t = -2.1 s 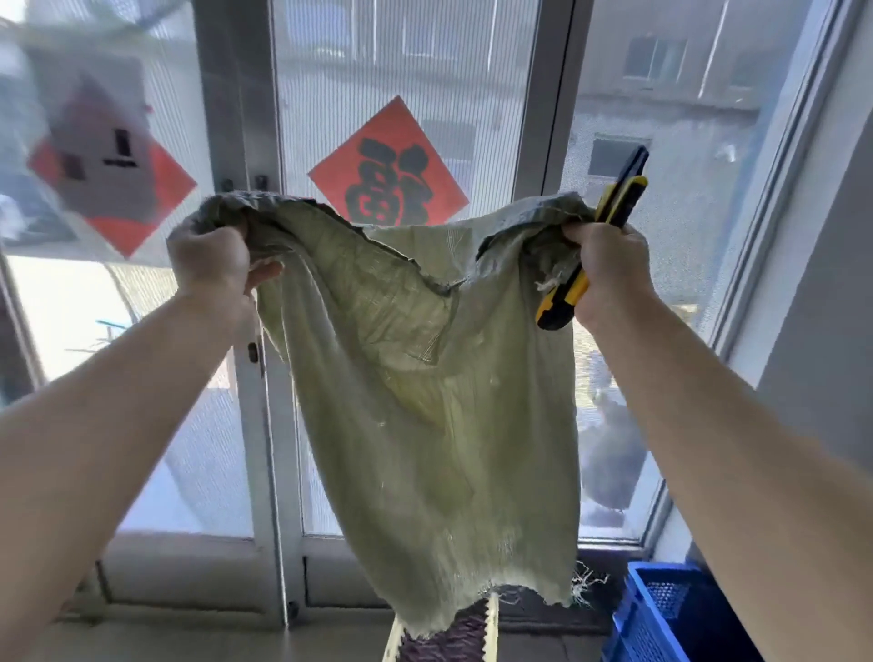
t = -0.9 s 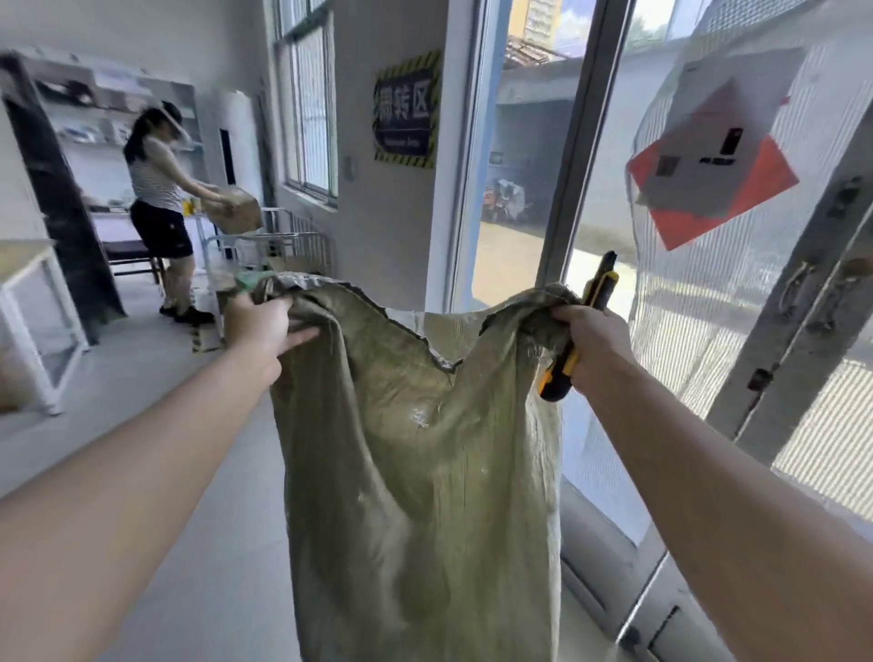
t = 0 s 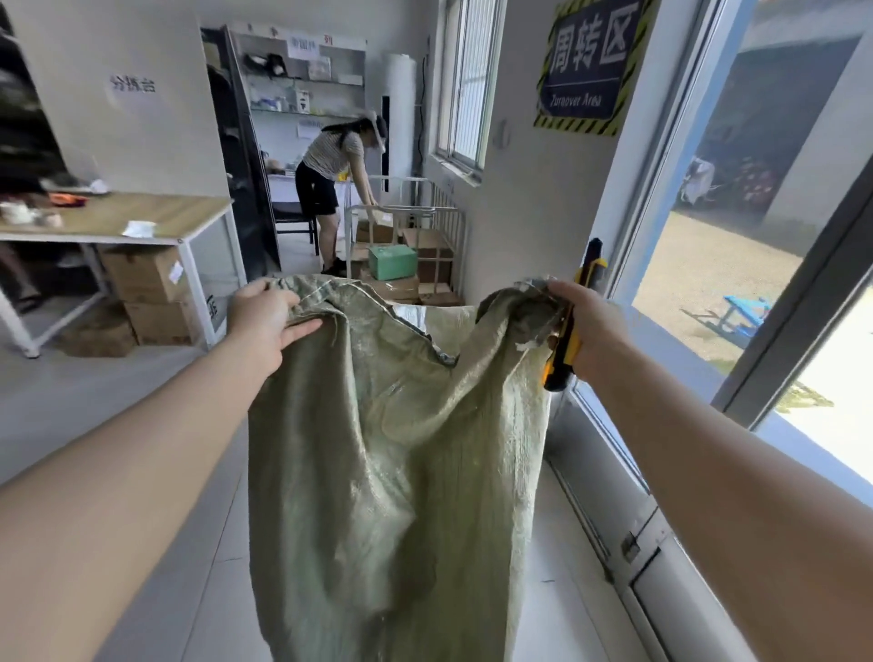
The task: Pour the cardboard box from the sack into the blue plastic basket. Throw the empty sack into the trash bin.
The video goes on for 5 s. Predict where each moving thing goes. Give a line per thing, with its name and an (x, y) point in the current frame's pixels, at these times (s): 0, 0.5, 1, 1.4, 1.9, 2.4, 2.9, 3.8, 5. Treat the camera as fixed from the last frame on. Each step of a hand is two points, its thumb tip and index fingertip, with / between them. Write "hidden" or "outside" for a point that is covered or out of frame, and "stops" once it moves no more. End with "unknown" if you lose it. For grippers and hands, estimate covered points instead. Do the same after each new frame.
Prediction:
green woven sack: (396, 471) (393, 369) (386, 321) (385, 287) (384, 280) (393, 312) (401, 366) (415, 367) (415, 367)
yellow and black utility knife: (576, 317) (502, 263) (467, 236) (460, 216) (450, 234) (449, 295) (447, 367) (450, 374) (537, 321)
left hand: (296, 307)/(272, 281) (313, 263)/(297, 248) (331, 226)/(324, 216) (341, 205)/(340, 193) (343, 237)/(342, 226) (348, 299)/(350, 292) (365, 370)/(366, 366) (406, 369)/(408, 367) (513, 293)/(515, 296)
right hand: (540, 285)/(553, 298) (480, 255)/(491, 254) (452, 234)/(458, 229) (447, 216)/(451, 211) (439, 235)/(443, 231) (441, 297)/(442, 293) (440, 367)/(440, 366) (443, 371)/(443, 369) (531, 317)/(532, 314)

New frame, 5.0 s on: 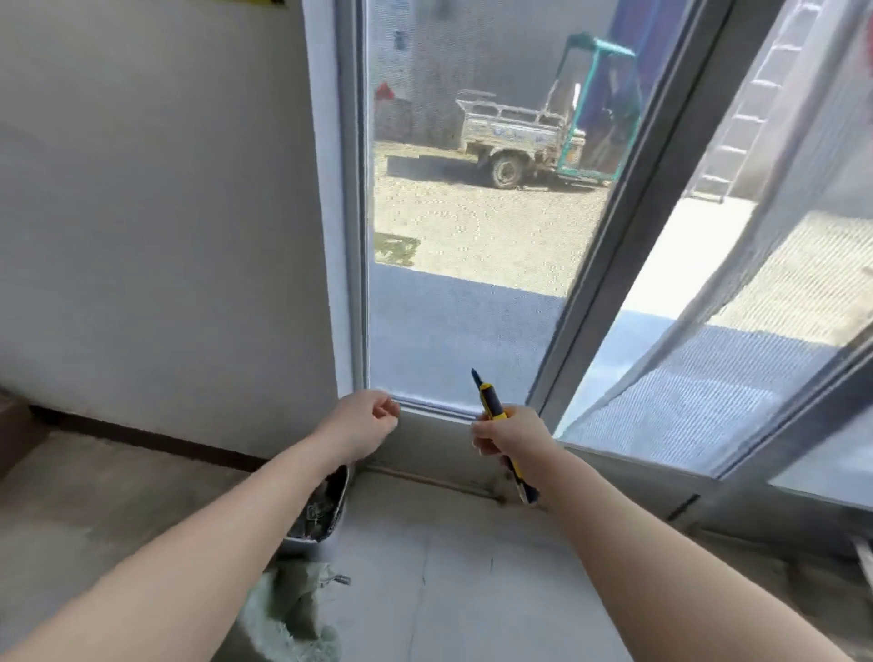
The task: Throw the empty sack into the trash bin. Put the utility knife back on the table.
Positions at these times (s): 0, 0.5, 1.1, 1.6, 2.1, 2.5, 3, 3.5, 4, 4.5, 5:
yellow and black utility knife: (505, 437) outside outside outside hidden hidden hidden hidden hidden hidden hidden
left hand: (394, 417)/(401, 418) (702, 440)/(696, 435) outside outside outside outside unknown
right hand: (476, 435)/(478, 430) (814, 490)/(821, 490) outside outside outside unknown

